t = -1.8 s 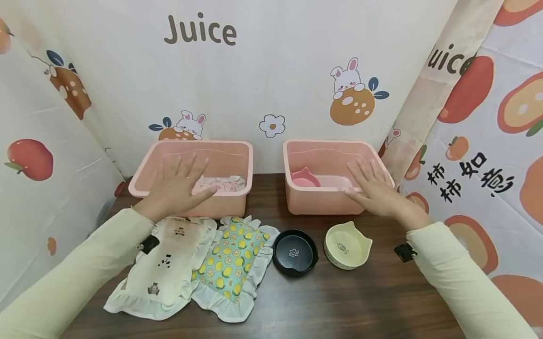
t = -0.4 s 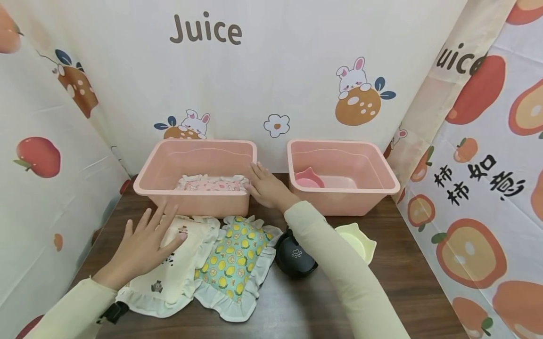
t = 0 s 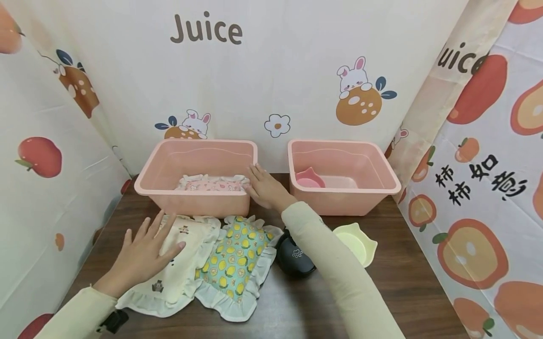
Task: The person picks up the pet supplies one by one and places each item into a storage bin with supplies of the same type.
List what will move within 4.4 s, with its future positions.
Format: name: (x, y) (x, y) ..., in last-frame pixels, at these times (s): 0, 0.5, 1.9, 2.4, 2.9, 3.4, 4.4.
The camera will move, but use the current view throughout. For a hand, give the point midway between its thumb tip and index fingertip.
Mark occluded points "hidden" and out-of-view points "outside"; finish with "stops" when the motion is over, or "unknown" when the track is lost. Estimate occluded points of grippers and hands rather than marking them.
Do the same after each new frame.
cream ruffled pillow with bear print: (171, 262) (171, 262) (169, 262) (160, 268) (145, 269) (138, 238) (178, 154)
left hand: (178, 228) (182, 245) (176, 248) (169, 257) (156, 256) (147, 229) (189, 148)

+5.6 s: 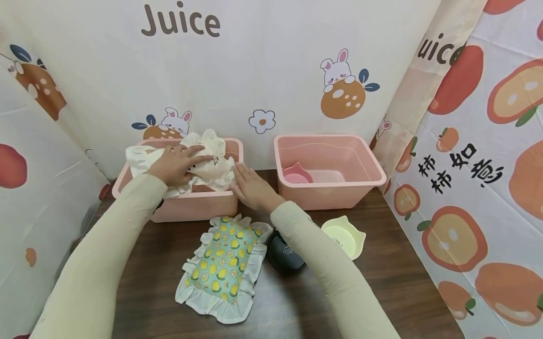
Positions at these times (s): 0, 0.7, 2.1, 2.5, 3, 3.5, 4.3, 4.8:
cream ruffled pillow with bear print: (182, 164) (190, 174) (191, 179) stops
left hand: (201, 166) (206, 177) (206, 181) (207, 181) (205, 173) (206, 167) (208, 216) (225, 244)

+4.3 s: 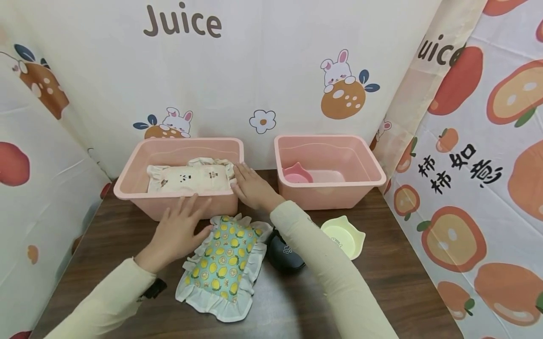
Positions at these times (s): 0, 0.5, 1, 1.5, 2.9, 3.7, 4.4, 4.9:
lemon-print ruffled pillow: (223, 263) (223, 263) (223, 263) (221, 263) (201, 268) (162, 249) (150, 231) (152, 186)
left hand: (208, 214) (225, 242) (235, 250) (235, 250) (209, 256) (174, 237) (162, 225) (164, 186)

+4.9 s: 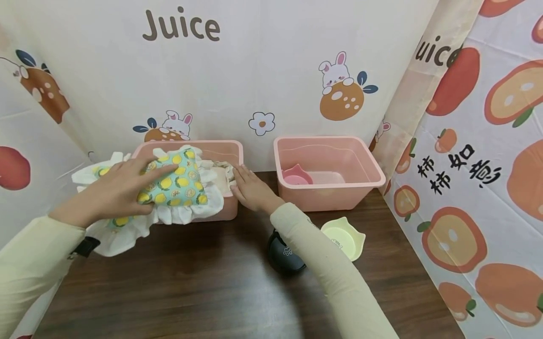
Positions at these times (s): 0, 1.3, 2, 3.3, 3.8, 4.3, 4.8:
lemon-print ruffled pillow: (151, 188) (184, 164) (191, 173) (195, 176) (195, 176) (194, 174) (191, 173)
left hand: (163, 188) (196, 167) (198, 176) (205, 176) (205, 174) (204, 170) (206, 164)

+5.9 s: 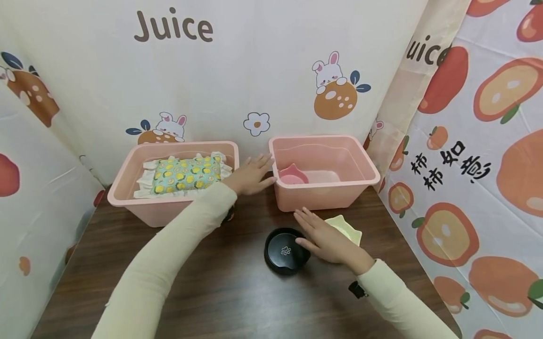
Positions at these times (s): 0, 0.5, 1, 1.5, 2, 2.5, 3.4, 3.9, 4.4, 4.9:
black pet bowl: (286, 250) (286, 250) (286, 250) (286, 250) (286, 250) (286, 250) (287, 249) (286, 247) (293, 239) (316, 221)
left hand: (274, 169) (286, 173) stops
right hand: (296, 229) (298, 250) (294, 257) (285, 261) (274, 267) (272, 269) (272, 266) (279, 258) (291, 256) (315, 240)

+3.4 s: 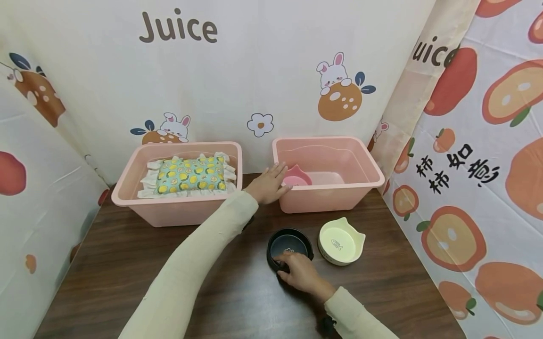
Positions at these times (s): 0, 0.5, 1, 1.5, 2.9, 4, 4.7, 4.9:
black pet bowl: (289, 251) (289, 249) (296, 242) (320, 224) (314, 161) (296, 173) (293, 174) (292, 175)
right hand: (275, 268) (281, 260) (293, 259) (318, 243) (308, 170) (296, 181) stops

